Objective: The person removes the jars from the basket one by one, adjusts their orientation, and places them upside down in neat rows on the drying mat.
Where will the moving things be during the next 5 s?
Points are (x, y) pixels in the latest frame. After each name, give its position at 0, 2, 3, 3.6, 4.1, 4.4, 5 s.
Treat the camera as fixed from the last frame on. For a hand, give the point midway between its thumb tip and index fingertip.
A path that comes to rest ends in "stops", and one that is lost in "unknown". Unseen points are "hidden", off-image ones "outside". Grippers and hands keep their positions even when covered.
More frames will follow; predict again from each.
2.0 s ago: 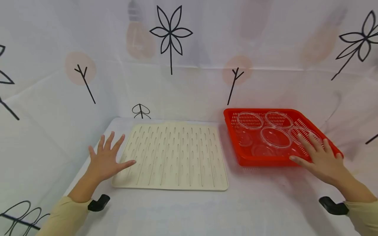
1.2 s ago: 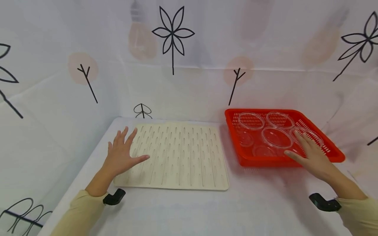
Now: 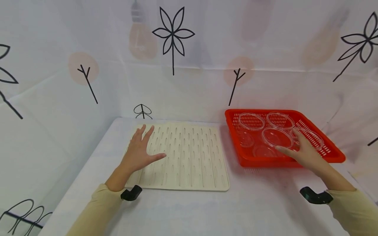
clear plastic jar: (272, 144) (268, 138) (263, 129) (255, 126) (246, 125) (241, 126) (231, 128)
right hand: (292, 138) (285, 129) (277, 116) (268, 113) (255, 113) (248, 116) (233, 121)

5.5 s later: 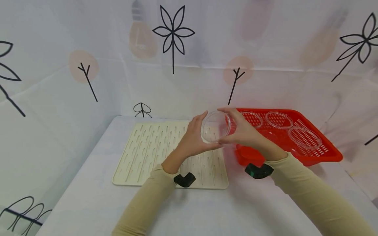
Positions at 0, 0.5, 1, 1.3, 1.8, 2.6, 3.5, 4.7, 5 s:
clear plastic jar: (224, 128) (222, 128) (219, 126) (216, 125) (212, 123) (211, 120) (207, 120) (203, 122) (202, 122)
left hand: (220, 128) (221, 127) (216, 128) (209, 127) (204, 126) (202, 125) (202, 128) (182, 142) (169, 149)
right hand: (223, 125) (222, 126) (227, 120) (232, 120) (234, 125) (223, 135) (226, 121) (217, 120) (216, 120)

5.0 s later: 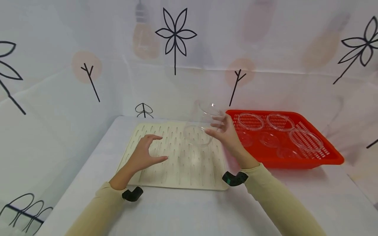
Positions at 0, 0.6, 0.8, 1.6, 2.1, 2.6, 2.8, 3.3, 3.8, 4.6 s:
clear plastic jar: (203, 123) (192, 123) (187, 124) (178, 120) (172, 126) (167, 126) stops
left hand: (170, 149) (147, 166) (141, 169) (133, 176) (127, 174) stops
right hand: (217, 121) (206, 122) (202, 122) (190, 119) (182, 120) (177, 121) (176, 122) (179, 120) (186, 115) (210, 111)

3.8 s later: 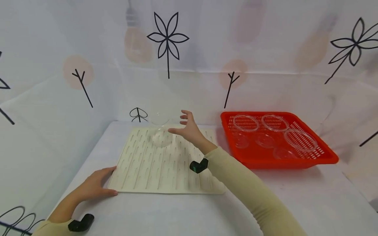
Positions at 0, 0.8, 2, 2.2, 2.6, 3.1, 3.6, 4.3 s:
right hand: (180, 119) (204, 115) (238, 108) (245, 109) (252, 111) (259, 118) (255, 128) (252, 125)

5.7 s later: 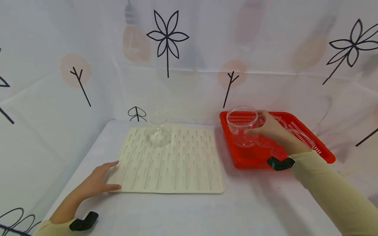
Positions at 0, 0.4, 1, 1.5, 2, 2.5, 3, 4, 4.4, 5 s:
clear plastic jar: (243, 127) (242, 125) (240, 124) (232, 123) (225, 123) (217, 124) (206, 129) (204, 134) (200, 130) (199, 126)
left hand: (125, 175) (142, 165) (164, 149) (179, 143) (190, 139) (194, 135) (195, 132) (198, 134) (193, 131) (188, 128)
right hand: (255, 121) (253, 120) (250, 116) (239, 116) (232, 117) (223, 121) (210, 128) (208, 130) (218, 123) (219, 133)

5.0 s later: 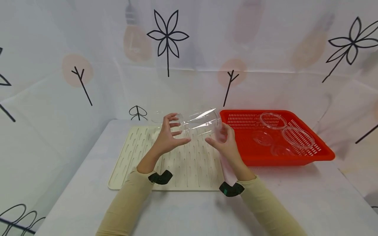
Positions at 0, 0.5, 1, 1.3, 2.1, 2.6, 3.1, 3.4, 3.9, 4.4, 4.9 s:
clear plastic jar: (200, 125) (199, 122) (199, 122) (201, 122) (200, 123) (198, 120) (197, 121) (197, 123) (198, 127) (194, 127) (193, 128)
left hand: (188, 127) (189, 126) (191, 130) (193, 133) (191, 138) (177, 146) (163, 159) (157, 163) (142, 170) (129, 178) (125, 177)
right hand: (219, 131) (213, 135) (217, 129) (218, 127) (213, 121) (211, 118) (209, 118) (207, 120) (207, 123) (204, 125) (202, 126)

